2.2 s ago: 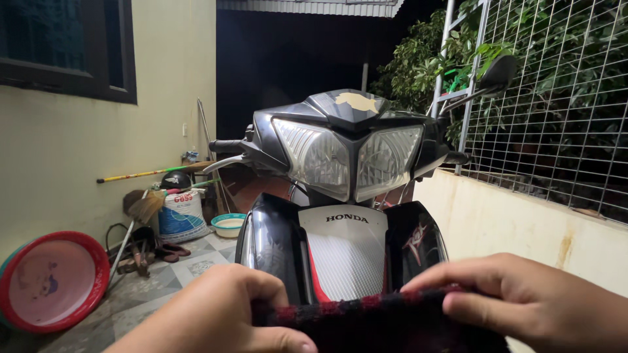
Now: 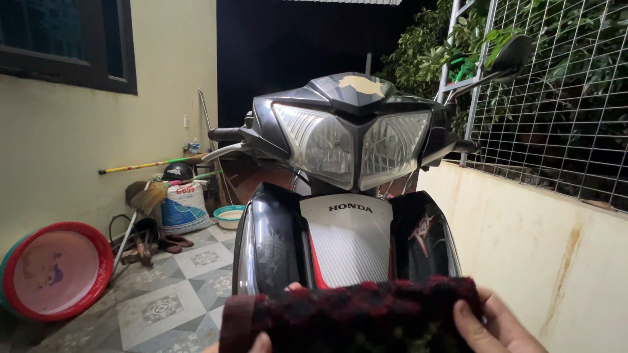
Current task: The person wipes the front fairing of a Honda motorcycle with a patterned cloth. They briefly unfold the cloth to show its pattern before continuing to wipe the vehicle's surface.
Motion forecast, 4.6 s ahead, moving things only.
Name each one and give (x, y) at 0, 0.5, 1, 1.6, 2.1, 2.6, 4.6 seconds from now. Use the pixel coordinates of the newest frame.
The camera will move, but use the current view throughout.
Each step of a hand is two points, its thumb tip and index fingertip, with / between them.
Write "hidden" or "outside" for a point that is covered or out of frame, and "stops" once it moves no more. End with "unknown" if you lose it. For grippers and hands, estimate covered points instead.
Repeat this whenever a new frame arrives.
dark red patterned cloth: (351, 318) (354, 321) (225, 213) (273, 230) (280, 268) hidden (292, 318)
right hand: (459, 309)/(445, 291) (380, 261)/(370, 249) (397, 247)/(381, 248) (373, 273)/(373, 248) (372, 276)/(374, 247) stops

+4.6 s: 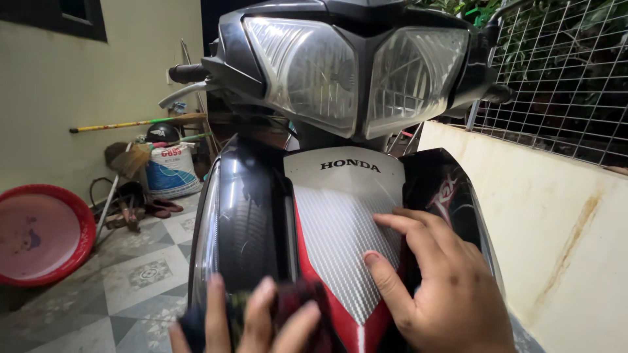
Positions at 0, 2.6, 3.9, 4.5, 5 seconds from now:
dark red patterned cloth: (270, 319) (246, 248) (248, 184) (250, 222) (256, 278)
left hand: (305, 310)/(303, 279) (288, 295)/(279, 233) (291, 202)/(277, 165) (296, 251)/(278, 197) (306, 304)/(290, 238)
right hand: (376, 265)/(383, 225) (454, 312)/(447, 315) (404, 238)/(403, 213) stops

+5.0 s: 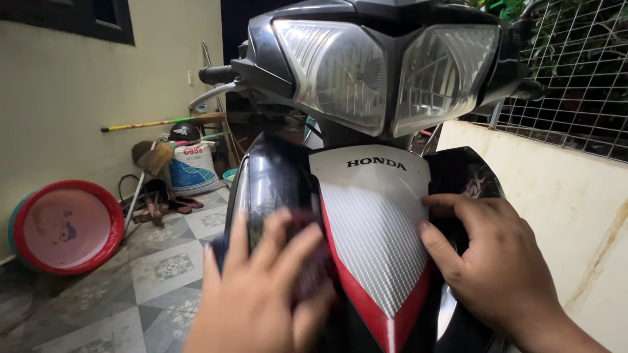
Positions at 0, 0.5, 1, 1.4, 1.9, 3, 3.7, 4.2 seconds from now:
dark red patterned cloth: (285, 267) (287, 289) (291, 316) (277, 248) (276, 198) (280, 182) (281, 225) (276, 187)

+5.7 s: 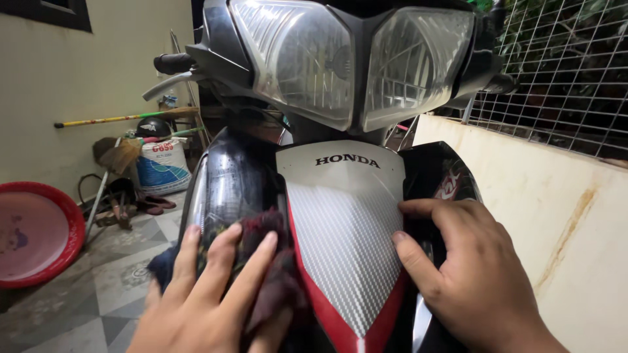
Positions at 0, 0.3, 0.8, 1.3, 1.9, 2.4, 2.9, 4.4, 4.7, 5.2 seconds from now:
dark red patterned cloth: (235, 270) (244, 168) (240, 226) (247, 261) (241, 274) (238, 247) (243, 188) (247, 282) (248, 182) (245, 202)
left hand: (287, 311)/(272, 229) (264, 182)/(250, 148) (279, 260)/(268, 199) (293, 287)/(277, 226) (292, 320)/(282, 252) (286, 284)/(272, 219) (287, 209)/(266, 172) (314, 321)/(287, 246) (283, 202)/(258, 161) (284, 225)/(265, 177)

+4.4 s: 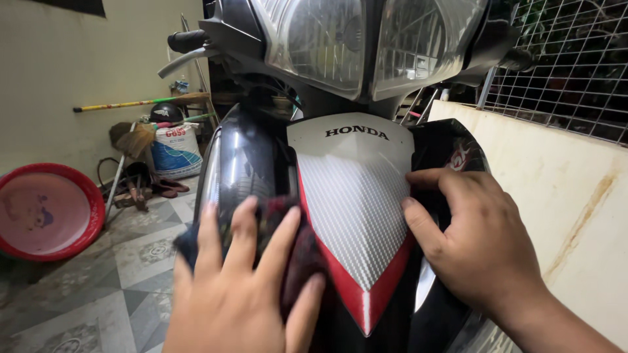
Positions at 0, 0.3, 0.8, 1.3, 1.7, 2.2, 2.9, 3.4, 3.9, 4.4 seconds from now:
dark red patterned cloth: (257, 245) (258, 155) (255, 173) (253, 223) (253, 241) (248, 163) (266, 98) (252, 211) (259, 233) (248, 181)
left hand: (320, 283)/(294, 213) (291, 173)/(267, 136) (292, 195)/(274, 150) (302, 254)/(284, 190) (314, 269)/(284, 202) (282, 182)/(259, 140) (280, 118)/(276, 114) (294, 257)/(286, 188) (323, 275)/(294, 206) (296, 205)/(271, 159)

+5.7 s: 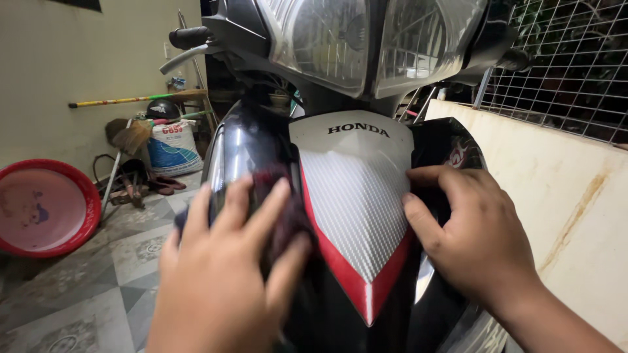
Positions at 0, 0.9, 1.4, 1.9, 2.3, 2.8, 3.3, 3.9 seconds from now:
dark red patterned cloth: (253, 216) (254, 177) (266, 219) (264, 246) (250, 179) (261, 162) (259, 165) (263, 151)
left hand: (308, 247)/(287, 187) (296, 199)/(280, 154) (316, 248)/(297, 194) (327, 281)/(301, 215) (292, 197)/(267, 152) (295, 182)/(275, 142) (300, 192)/(281, 144) (298, 173)/(279, 129)

